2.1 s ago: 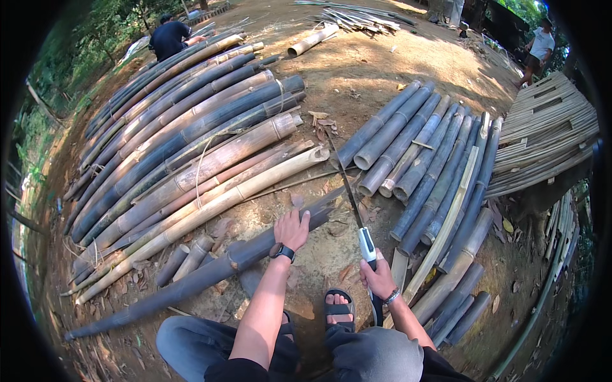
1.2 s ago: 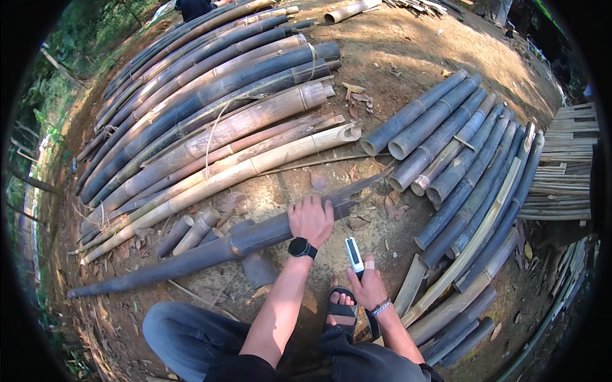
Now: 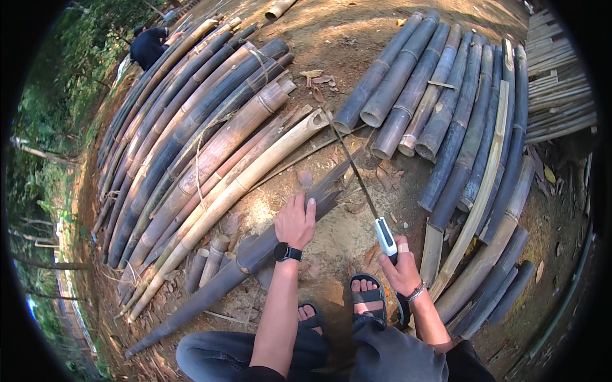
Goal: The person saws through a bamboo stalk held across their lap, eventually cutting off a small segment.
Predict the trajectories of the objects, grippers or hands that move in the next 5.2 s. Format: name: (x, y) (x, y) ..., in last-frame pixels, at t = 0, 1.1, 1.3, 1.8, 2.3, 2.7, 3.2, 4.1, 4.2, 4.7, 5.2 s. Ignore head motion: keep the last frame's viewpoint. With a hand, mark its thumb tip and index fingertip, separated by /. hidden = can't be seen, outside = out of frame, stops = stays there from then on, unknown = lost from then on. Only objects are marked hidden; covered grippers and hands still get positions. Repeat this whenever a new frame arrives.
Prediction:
hand saw with white and black handle: (376, 216) (334, 215) (336, 217) (332, 205) (348, 214) (341, 221) (340, 224) (343, 226) (341, 227) (341, 225) (337, 224)
left hand: (311, 201)/(303, 193) (310, 195)/(307, 199) (312, 196)/(307, 200) (311, 197)/(306, 201) (321, 222)/(304, 200) (317, 218)/(301, 193) (316, 219)/(300, 196) (310, 196)/(301, 200) stops
right hand: (379, 256)/(390, 242) (348, 251)/(363, 239) (347, 252)/(363, 242) (343, 241)/(359, 233) (359, 252)/(372, 242) (353, 256)/(367, 244) (352, 258)/(365, 247) stops

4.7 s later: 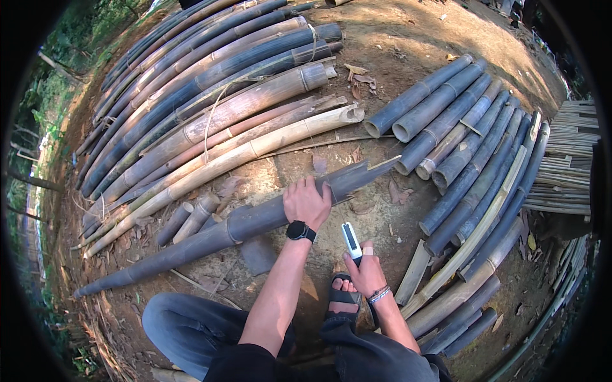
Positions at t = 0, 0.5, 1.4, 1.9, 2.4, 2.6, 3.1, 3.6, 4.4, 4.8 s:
hand saw with white and black handle: (344, 221) (341, 218) (336, 216) (343, 230) (332, 216) (336, 226) (338, 226) (336, 220) (339, 231) (339, 225)
right hand: (345, 255)/(360, 249) (343, 254)/(359, 250) (340, 252)/(355, 246) (344, 263)/(357, 259) (340, 259)/(354, 252) (340, 264)/(354, 258) (342, 261)/(353, 257) (341, 258)/(354, 253) (344, 266)/(356, 261) (343, 259)/(356, 253)

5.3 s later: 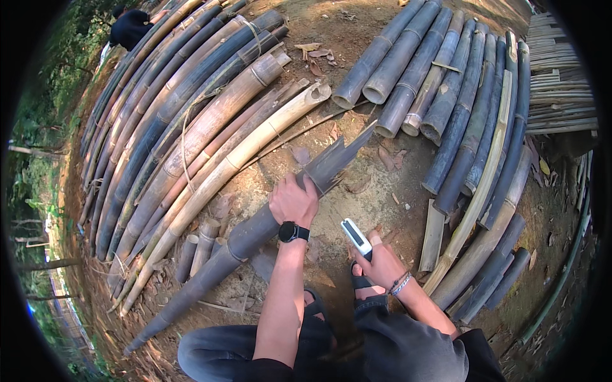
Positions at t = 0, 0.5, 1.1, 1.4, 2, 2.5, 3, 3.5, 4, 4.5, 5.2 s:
hand saw with white and black handle: (341, 218) (334, 200) (336, 193) (339, 192) (337, 192) (352, 212) (339, 200) (349, 212) (386, 196) (342, 207) (342, 212)
right hand: (353, 249)/(365, 239) (348, 236)/(359, 228) (352, 233)/(366, 223) (351, 230)/(363, 220) (351, 227)/(365, 223) (360, 241)/(372, 234) (353, 237)/(365, 226) (361, 251)/(373, 241) (388, 244)/(398, 235) (357, 245)/(365, 230) (356, 249)/(369, 236)

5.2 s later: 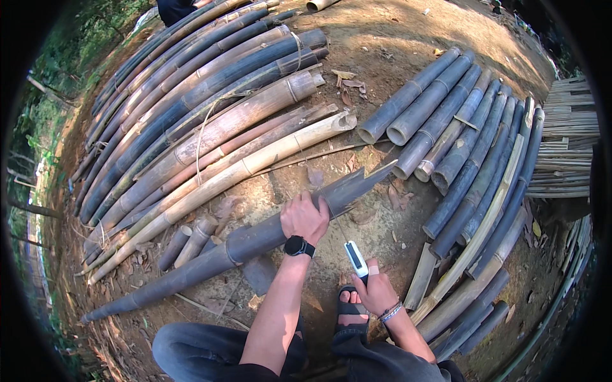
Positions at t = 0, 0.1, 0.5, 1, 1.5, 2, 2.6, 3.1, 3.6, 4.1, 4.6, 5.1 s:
hand saw with white and black handle: (346, 240) (340, 228) (343, 226) (351, 248) (337, 225) (350, 252) (349, 237) (347, 222) (345, 241) (340, 241) (347, 239) (360, 247)
long dark bamboo pole with splintered end: (230, 253) (231, 254) (231, 252) (230, 253) (231, 252) (232, 254) (228, 254) (233, 253) (238, 245) (253, 235) (269, 225) (229, 247)
left hand: (317, 198)/(307, 198) (319, 199)/(309, 200) (320, 196)/(309, 201) (320, 196)/(309, 199) (316, 196)/(307, 199) (316, 196)/(305, 200) (317, 195)/(307, 200) (323, 195)/(313, 199) (315, 192)/(308, 198) (309, 191)/(302, 197) (318, 207)/(304, 196) (326, 219)/(310, 195)
right hand: (352, 276)/(366, 267) (347, 266)/(362, 256) (350, 266)/(365, 256) (356, 283)/(370, 271) (347, 268)/(361, 261) (356, 284)/(370, 276) (356, 275)/(368, 267) (353, 260)/(367, 251) (353, 274)/(367, 268) (346, 276)/(356, 272) (349, 277)/(357, 275) (364, 283)/(379, 272)

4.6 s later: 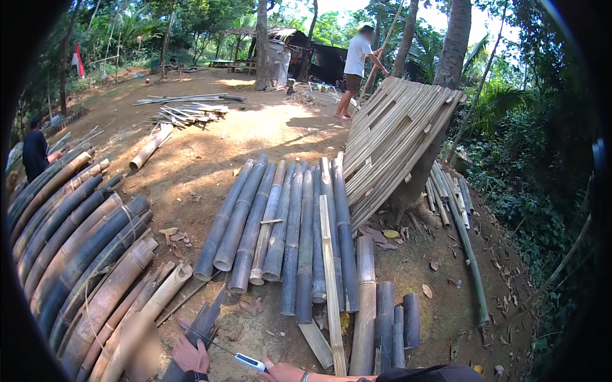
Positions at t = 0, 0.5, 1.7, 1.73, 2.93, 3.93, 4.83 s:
hand saw with white and black handle: (235, 355) (244, 354) (224, 343) (226, 344) (221, 339) (236, 346) (229, 342)
long dark bamboo pole with splintered end: (175, 373) outside outside stops
left hand: (197, 345)/(183, 341) (208, 350)/(186, 338) stops
right hand: (260, 378)/(267, 374) (268, 373)/(272, 360) (255, 365)/(258, 351) (257, 366)/(260, 353) (252, 363)/(256, 350) (265, 368)/(269, 357) (261, 365)/(266, 352)

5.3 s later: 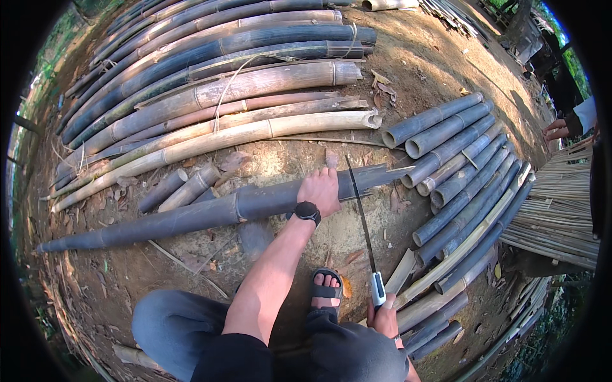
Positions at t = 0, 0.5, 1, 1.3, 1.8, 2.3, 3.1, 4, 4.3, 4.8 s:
hand saw with white and black handle: (374, 269) (367, 241) (361, 217) (361, 211) (364, 234) (368, 256) (358, 210) (373, 265) (370, 248) (372, 255)
right hand: (367, 293)/(382, 287) (364, 276)/(378, 272) (362, 265)/(376, 261) (361, 259)/(376, 254) (362, 270)/(377, 265) (363, 279)/(377, 275) (358, 258)/(373, 254) (367, 287)/(382, 282) (366, 278)/(381, 274) (366, 287)/(383, 280)

